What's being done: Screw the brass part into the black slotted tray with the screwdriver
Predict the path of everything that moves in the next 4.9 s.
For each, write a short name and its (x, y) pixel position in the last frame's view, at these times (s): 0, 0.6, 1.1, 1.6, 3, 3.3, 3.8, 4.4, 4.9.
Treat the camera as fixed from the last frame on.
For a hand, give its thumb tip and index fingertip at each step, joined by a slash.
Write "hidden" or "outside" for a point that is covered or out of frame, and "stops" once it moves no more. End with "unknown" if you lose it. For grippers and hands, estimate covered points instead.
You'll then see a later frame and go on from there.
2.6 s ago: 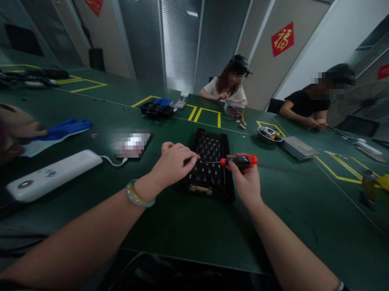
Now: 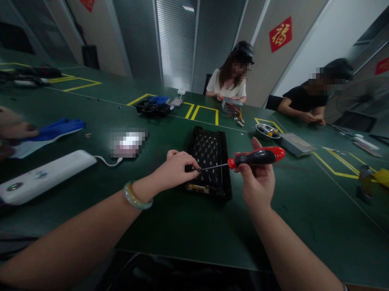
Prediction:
left hand: (198, 172)/(197, 172) (198, 170)/(202, 168) (198, 170)/(202, 170) (198, 170)/(201, 170) (204, 187)/(211, 189) stops
right hand: (238, 163)/(253, 143) (251, 156)/(257, 142) (245, 156)/(252, 143) (246, 156)/(253, 143) (243, 164)/(257, 140) (239, 163)/(255, 139) (243, 161)/(258, 139) (241, 165)/(263, 138) (245, 163)/(265, 137)

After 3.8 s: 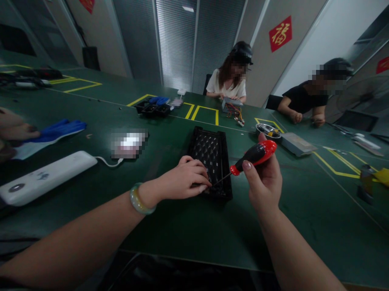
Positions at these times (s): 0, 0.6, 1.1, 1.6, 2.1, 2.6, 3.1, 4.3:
red and black screwdriver: (246, 162) (246, 163) (247, 163) (248, 165) (247, 159) (249, 165) hidden (212, 164)
left hand: (205, 187)/(211, 188) (205, 187)/(212, 189) (206, 188)/(212, 188) (207, 188)/(212, 188) (206, 188)/(211, 189) (207, 187)/(211, 188) (203, 175)/(211, 171) (194, 158)/(198, 154)
right hand: (243, 162)/(258, 139) (241, 165)/(263, 138) (245, 163)/(265, 137) (241, 164)/(267, 137) (248, 153)/(269, 134) (248, 162)/(273, 136) unknown

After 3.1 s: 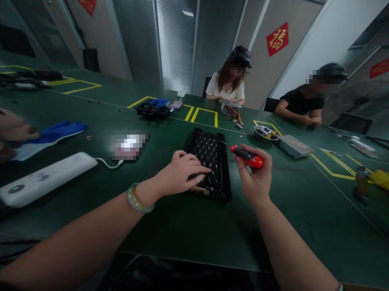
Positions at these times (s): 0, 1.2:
left hand: (203, 177)/(211, 173) (194, 160)/(198, 156)

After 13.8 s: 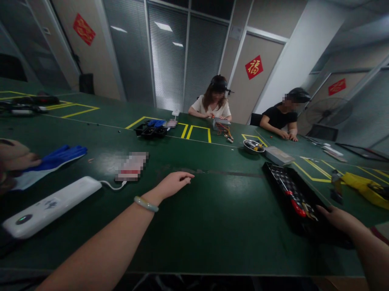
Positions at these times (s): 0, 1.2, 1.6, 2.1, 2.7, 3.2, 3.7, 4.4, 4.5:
red and black screwdriver: (293, 200) (293, 200) (293, 200) (293, 200) (293, 200) (293, 200) (195, 184) (227, 179) (225, 182)
black slotted tray: (297, 199) (201, 181) stops
small brass part: (308, 210) (308, 210) (308, 210) (308, 210) (308, 210) (205, 192) stops
left hand: (189, 180)/(193, 177) (183, 166)/(186, 164) (182, 165)/(184, 165) (182, 167)/(184, 165) (186, 170)/(188, 167) (193, 175)/(191, 186) (190, 170)/(191, 175) (186, 166)/(190, 167) (186, 166)/(190, 167)
right hand: (321, 204)/(324, 214) (221, 181)/(223, 189) (223, 183)/(227, 191) (222, 181)/(225, 180) (216, 191)/(214, 190) (212, 193)/(208, 191) (201, 190)/(188, 186) (232, 171)/(226, 169) (229, 173)/(224, 172)

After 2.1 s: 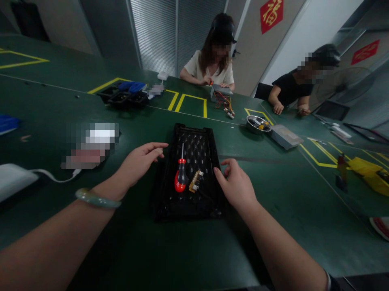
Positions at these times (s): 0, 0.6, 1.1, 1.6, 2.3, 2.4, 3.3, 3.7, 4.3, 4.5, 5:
red and black screwdriver: (181, 168) (181, 168) (181, 168) (181, 172) (216, 170) (213, 174) (223, 160) (224, 155) (217, 156) stops
left hand: (163, 150)/(166, 146) (166, 154)/(172, 150) (174, 163)/(173, 176) (170, 156)/(174, 162) (166, 150)/(173, 149) (166, 150)/(173, 150) (184, 184)/(187, 184) (188, 185)/(192, 183) (190, 178)/(205, 186) (196, 175)/(207, 186) (203, 174)/(206, 183)
right hand: (216, 169)/(220, 167) (207, 185)/(205, 183) (201, 189)/(195, 186) (187, 182)/(168, 176) (232, 163)/(223, 159) (227, 166)/(220, 162) (242, 155)/(235, 156) (242, 156)/(239, 155) (233, 155)/(231, 153) (232, 155)/(230, 153) (235, 156)/(234, 156)

